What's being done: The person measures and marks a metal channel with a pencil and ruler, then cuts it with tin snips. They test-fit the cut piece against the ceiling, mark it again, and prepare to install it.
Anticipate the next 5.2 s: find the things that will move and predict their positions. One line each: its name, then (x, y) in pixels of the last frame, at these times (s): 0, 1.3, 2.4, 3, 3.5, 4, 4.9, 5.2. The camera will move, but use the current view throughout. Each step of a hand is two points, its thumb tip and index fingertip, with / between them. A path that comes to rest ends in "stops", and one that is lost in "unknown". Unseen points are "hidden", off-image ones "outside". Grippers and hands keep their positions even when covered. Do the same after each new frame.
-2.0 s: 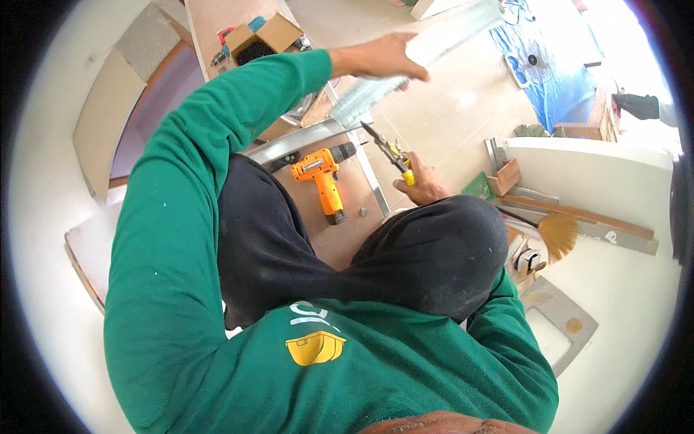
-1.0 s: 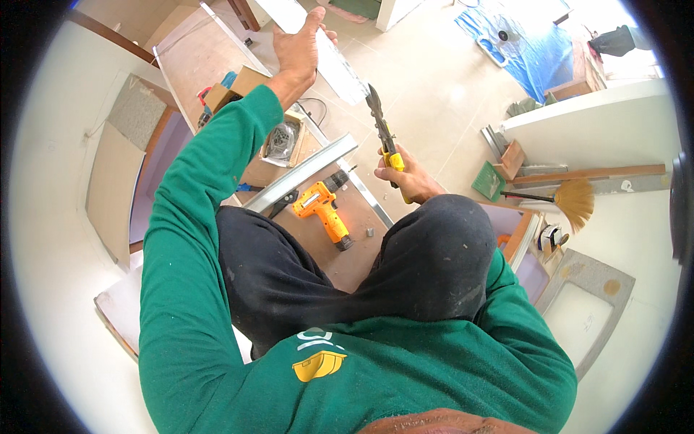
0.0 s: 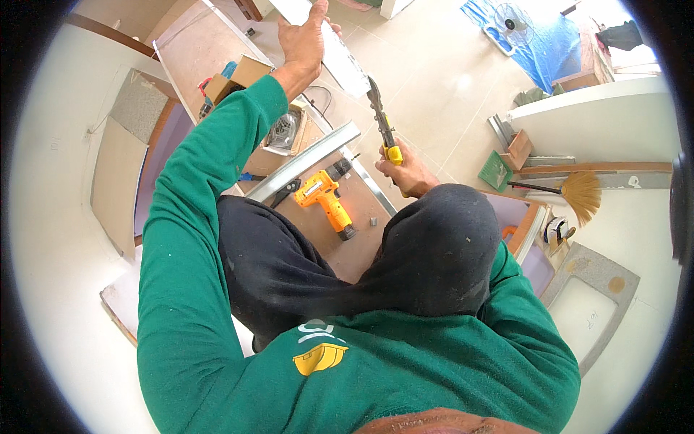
short galvanized metal channel: (322, 37) (264, 90) (161, 174) (187, 181) (160, 109) (270, 194) (212, 95) (281, 197)
yellow-handled tin snips: (386, 132) (313, 197) (226, 155) (232, 154) stops
left hand: (326, 3)/(314, 10) (256, 19)/(250, 21) (179, 169)/(171, 173) (196, 174)/(191, 177) (171, 148)/(148, 143) (271, 229)/(257, 222) (198, 152)/(181, 103) (290, 208)/(307, 169)
right hand: (375, 162)/(382, 154) (340, 206)/(317, 173) (229, 171)/(240, 147) (252, 136)/(253, 132) (327, 162)/(332, 156) (330, 155)/(333, 150) (370, 217)/(366, 184) (390, 257)/(404, 243)

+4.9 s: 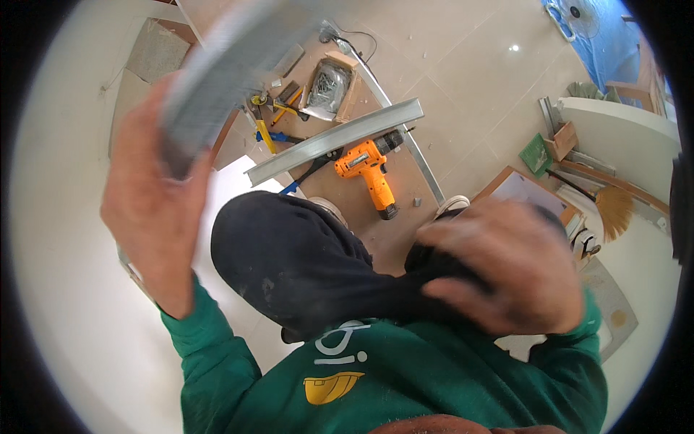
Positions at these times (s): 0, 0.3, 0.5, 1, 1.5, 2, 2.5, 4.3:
short galvanized metal channel: (233, 65) (328, 198) (342, 216) (431, 335) hidden hidden hidden hidden
left hand: (218, 141)/(187, 84) (338, 210)/(364, 168) (354, 228)/(377, 193) (441, 332)/(495, 296) unknown
right hand: (440, 261)/(443, 218) (443, 284)/(459, 266) (440, 267)/(454, 253) (485, 383)/(538, 312) unknown

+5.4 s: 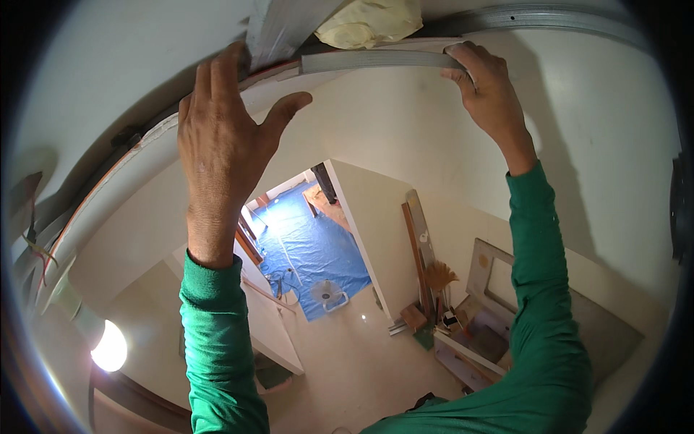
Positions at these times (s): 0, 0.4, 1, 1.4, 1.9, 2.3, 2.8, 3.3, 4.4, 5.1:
short galvanized metal channel: (382, 59) (377, 63) (367, 51) (363, 47) (352, 44) (331, 51) hidden hidden (402, 34) (385, 34)
left hand: (301, 101)/(243, 45) (292, 108)/(294, 92) (287, 79)/(293, 71) (299, 76)/(238, 52) (306, 64)/(260, 50) (306, 61)/(262, 50) (294, 62)/(258, 56) (284, 60)/(247, 57) (275, 65)/(245, 62) (263, 64)/(238, 67)
right hand: (455, 69)/(454, 52) (450, 55)/(446, 39) (429, 45)/(425, 30) (426, 40)/(414, 21) (411, 36)/(402, 13) (375, 42)/(356, 23) (382, 43)/(363, 33) (374, 33)/(355, 19) (441, 8)/outside (422, 25)/(427, 15)

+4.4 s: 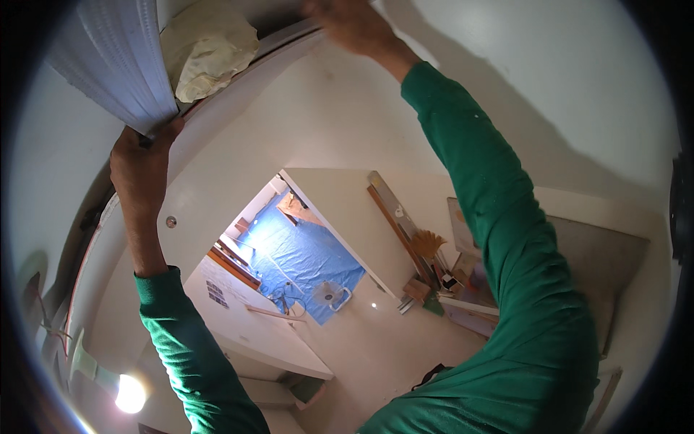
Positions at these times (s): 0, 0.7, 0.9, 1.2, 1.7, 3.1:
short galvanized metal channel: (276, 41) (262, 48) (259, 46) (247, 47) (190, 90) (179, 66)
left hand: (177, 118)/(156, 122) (166, 122)/(151, 130) (163, 121)/(148, 126) (163, 122)/(146, 124) (166, 119)/(147, 125) (142, 137)/(116, 120)
right hand: (307, 0)/outside (295, 24)/(307, 9) (319, 35)/(321, 3) (338, 17)/outside (309, 38)/(308, 4) (311, 81)/(304, 56)

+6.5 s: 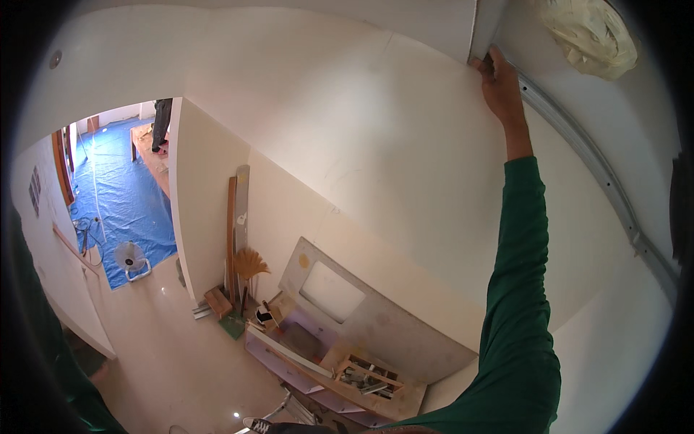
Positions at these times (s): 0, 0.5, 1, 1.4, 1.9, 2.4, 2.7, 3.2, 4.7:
short galvanized metal channel: (487, 24) (484, 44) stops
yellow pencil: hidden hidden hidden hidden outside outside hidden hidden (228, 422)
right hand: (473, 58)/(483, 58) (490, 92)/(520, 69) (435, 213)/(461, 193) (370, 244)/(379, 231) outside outside outside outside outside

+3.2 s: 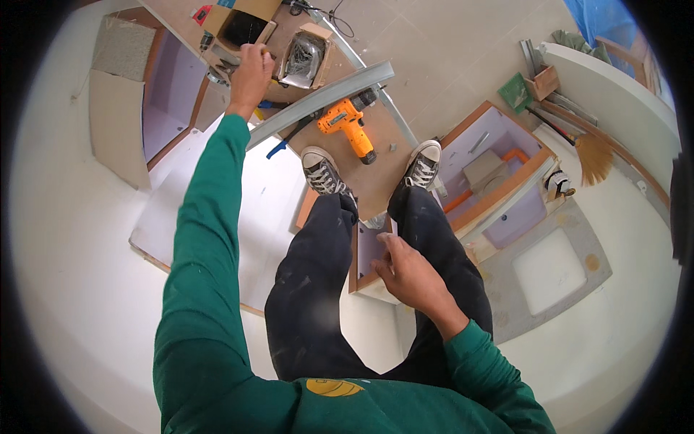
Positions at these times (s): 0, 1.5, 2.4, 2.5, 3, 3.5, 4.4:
long galvanized metal channel: (320, 100) (440, 189) hidden hidden hidden hidden hidden
left hand: (268, 55)/(262, 50) (325, 300)/(324, 249) unknown
right hand: (376, 263)/(384, 239) (527, 327)/(512, 272) unknown

